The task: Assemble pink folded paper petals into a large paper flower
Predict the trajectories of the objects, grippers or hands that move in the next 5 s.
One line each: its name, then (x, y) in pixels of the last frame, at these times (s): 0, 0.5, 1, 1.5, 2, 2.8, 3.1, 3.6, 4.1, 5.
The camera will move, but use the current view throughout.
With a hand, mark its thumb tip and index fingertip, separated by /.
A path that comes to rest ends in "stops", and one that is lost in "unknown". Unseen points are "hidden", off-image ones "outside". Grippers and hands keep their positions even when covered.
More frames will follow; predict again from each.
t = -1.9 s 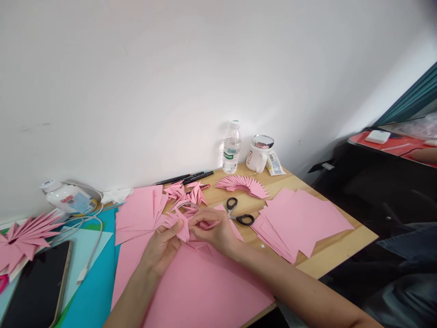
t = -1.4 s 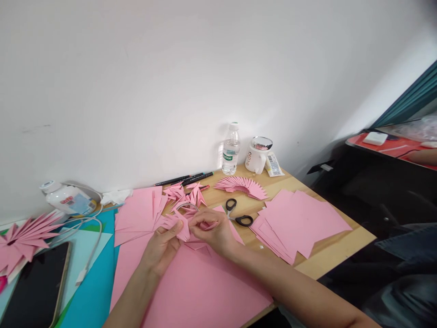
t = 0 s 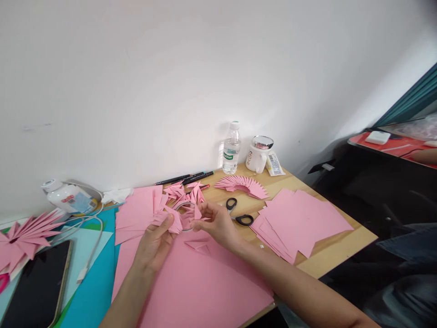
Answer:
folded pink paper petal: (197, 214) (189, 215) (189, 214) (186, 215) (188, 216) (187, 217) (187, 217) (187, 217) (186, 217) (186, 221)
left hand: (176, 215)/(172, 217) (181, 217)/(178, 214) (182, 217)/(178, 214) (182, 217)/(177, 207) (186, 222)/(180, 218) (187, 223)/(178, 219) (187, 222)/(180, 215) (187, 221)/(181, 213) (185, 222)/(180, 214) (178, 215)/(184, 211)
right hand: (188, 226)/(196, 218) (187, 224)/(191, 222) (186, 228)/(188, 214) (186, 228)/(183, 212) (186, 230)/(193, 234) (185, 236)/(183, 205) (185, 236)/(183, 205) (185, 235)/(185, 205) (188, 229)/(180, 211) (188, 224)/(187, 230)

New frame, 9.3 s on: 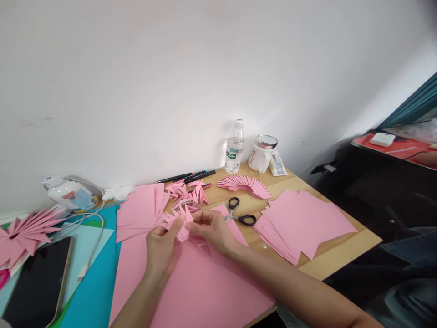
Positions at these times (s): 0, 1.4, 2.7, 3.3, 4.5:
fan-shaped pink paper flower section: (178, 224) (178, 220) (182, 222) (181, 222) (184, 217)
left hand: (187, 218)/(182, 214) (193, 225)/(186, 214) (194, 225)/(189, 217) (194, 227)/(188, 216) (198, 228)/(195, 221)
right hand: (185, 228)/(190, 226) (193, 216)/(194, 223) (194, 211)/(195, 221) (195, 212)/(196, 222) (190, 215)/(197, 216)

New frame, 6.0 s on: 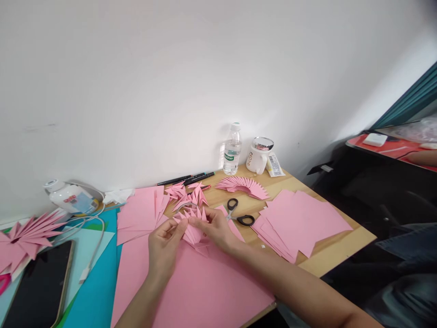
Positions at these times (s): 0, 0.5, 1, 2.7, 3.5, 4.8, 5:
fan-shaped pink paper flower section: (190, 226) (191, 226) (192, 218) (167, 219) (170, 221) (171, 224) (168, 224)
thin roll of white tape: hidden hidden hidden (189, 217) (188, 209) (182, 202) (178, 202)
left hand: (189, 222)/(185, 231) (191, 223)/(186, 230) (201, 229)/(197, 222) (178, 213)/(173, 210) (186, 220)/(183, 223) (186, 221)/(179, 231) (182, 220)/(177, 225)
right hand: (190, 219)/(198, 226) (192, 218)/(198, 225) (191, 218)/(200, 222) (198, 253)/(196, 245) (201, 216)/(195, 217) (201, 210)/(198, 206) (233, 209)/(217, 202)

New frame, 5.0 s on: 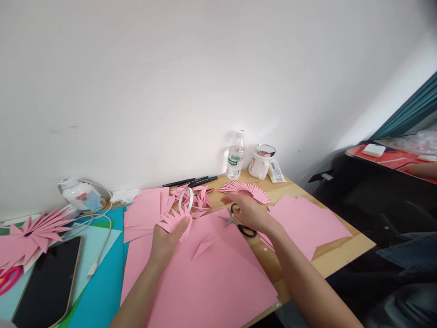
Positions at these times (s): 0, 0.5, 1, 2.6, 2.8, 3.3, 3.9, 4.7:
black-handled scissors: (237, 222) (235, 221) (232, 196) (214, 210) (214, 210) (233, 191) (229, 220) (236, 212)
thin roll of white tape: (186, 201) (184, 201) (188, 202) hidden (192, 203) (191, 204) (197, 211) (197, 211)
small piece of white tape: hidden hidden hidden hidden hidden (216, 177) (221, 217) (213, 212)
left hand: (189, 218)/(184, 223) (186, 219)/(175, 233) (190, 221)/(183, 230) unknown
right hand: (237, 211)/(221, 204) (245, 220)/(232, 220) (237, 198)/(226, 196) (216, 212)/(207, 204) (218, 212)/(209, 207) (232, 197)/(228, 194) (226, 213)/(225, 217) (217, 213)/(219, 218)

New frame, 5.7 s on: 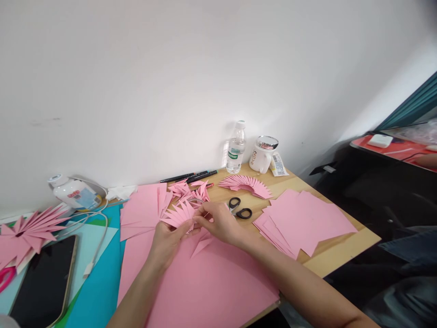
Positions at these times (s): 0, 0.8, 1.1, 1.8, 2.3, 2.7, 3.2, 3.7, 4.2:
fan-shaped pink paper flower section: (180, 215) (175, 214) (176, 214) (176, 215) (178, 214) (187, 231) (198, 243) (201, 245) (196, 236)
small piece of white tape: hidden (193, 214) (192, 215) (191, 219) (197, 221) (202, 223) (208, 225) (210, 228) (198, 219)
left hand: (197, 220)/(195, 212) (189, 216)/(190, 217) (189, 218)/(190, 218) (190, 219)/(190, 221) (195, 220)/(193, 217) (189, 225)/(194, 218) (193, 239)/(209, 231) (197, 242)/(213, 235) (187, 232)/(203, 228)
right hand: (198, 218)/(197, 223) (194, 212)/(197, 218) (195, 214)/(196, 223) (193, 215)/(196, 223) (197, 215)/(199, 224) (207, 197)/(207, 205) (206, 220)/(209, 228) (209, 224)/(212, 230) (197, 213)/(205, 221)

